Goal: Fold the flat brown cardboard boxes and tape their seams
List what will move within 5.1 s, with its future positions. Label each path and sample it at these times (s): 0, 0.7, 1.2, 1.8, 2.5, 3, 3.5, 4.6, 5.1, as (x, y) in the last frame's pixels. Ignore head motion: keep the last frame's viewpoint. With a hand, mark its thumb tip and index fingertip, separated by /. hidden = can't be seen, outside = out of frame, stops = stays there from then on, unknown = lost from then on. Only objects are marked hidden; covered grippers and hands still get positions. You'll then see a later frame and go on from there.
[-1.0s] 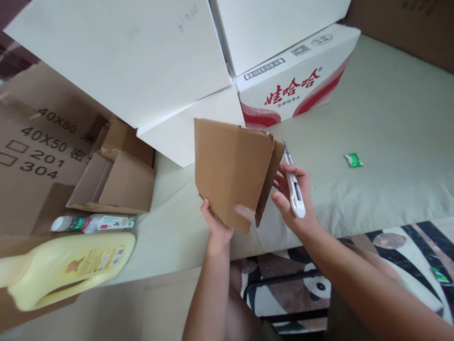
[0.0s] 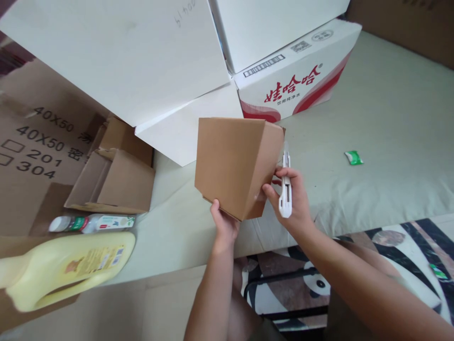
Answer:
white utility knife: (286, 186) (277, 189) stops
right hand: (263, 186)/(273, 177) (258, 195)/(264, 185) stops

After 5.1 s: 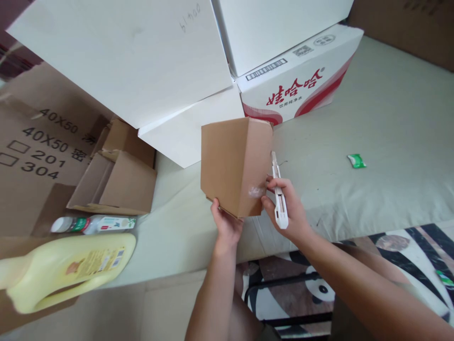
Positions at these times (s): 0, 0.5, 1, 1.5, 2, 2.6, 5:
small brown cardboard box: (236, 167) (236, 167) (237, 167) (236, 166) (237, 167) (236, 167) (234, 184)
white utility knife: (279, 193) (279, 193) (277, 195) (278, 195) (278, 195) (277, 195) (285, 184)
left hand: (215, 196)/(227, 187) (216, 196)/(227, 187) (216, 195)/(228, 187) (215, 196)/(227, 187) (216, 196)/(227, 187) (215, 195)/(227, 186) (257, 232)/(245, 208)
right hand: (262, 199)/(265, 189) (263, 199)/(265, 189) (263, 199)/(264, 191) (263, 199)/(265, 192) (263, 200)/(265, 192) (263, 199)/(264, 191) (271, 184)/(274, 177)

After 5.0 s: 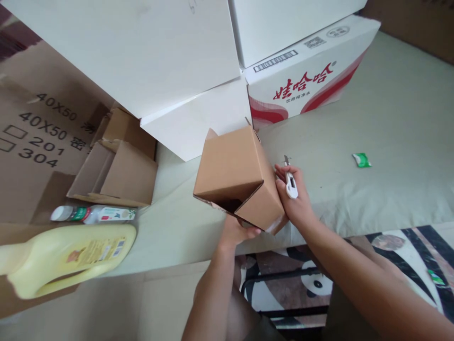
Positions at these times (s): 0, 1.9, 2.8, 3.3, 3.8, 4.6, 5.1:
small brown cardboard box: (238, 178) (250, 181) (251, 171) (250, 171) (249, 173) stops
white utility knife: (290, 180) (295, 159) stops
right hand: (275, 180)/(279, 172) (269, 211)/(264, 191) (262, 204)/(263, 195) (262, 204)/(264, 201) (261, 204)/(265, 201) stops

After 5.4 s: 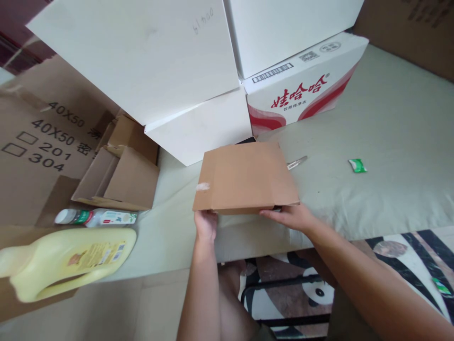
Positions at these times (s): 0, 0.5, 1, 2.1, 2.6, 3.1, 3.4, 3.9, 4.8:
right hand: (258, 211)/(263, 210) (258, 211)/(261, 208) (258, 210)/(260, 207) (258, 209)/(262, 209) (257, 211)/(256, 206) (257, 212)/(254, 206) (256, 212)/(253, 203) (257, 212)/(254, 206) (257, 213)/(256, 209)

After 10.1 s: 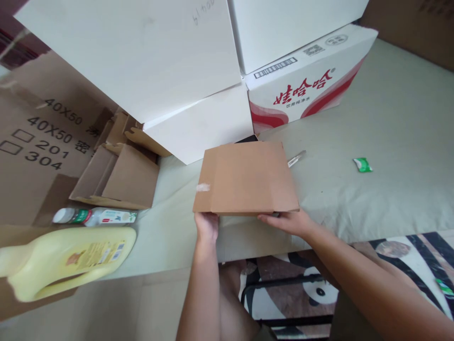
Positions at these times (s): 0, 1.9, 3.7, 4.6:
small brown cardboard box: (246, 178) (238, 204) (256, 186) outside
left hand: (196, 198)/(204, 191) (175, 206)/(190, 204) (213, 198)/(208, 189) (209, 201)/(218, 196)
right hand: (258, 216)/(257, 211) (291, 175)/(288, 175) (287, 185)/(281, 184) outside

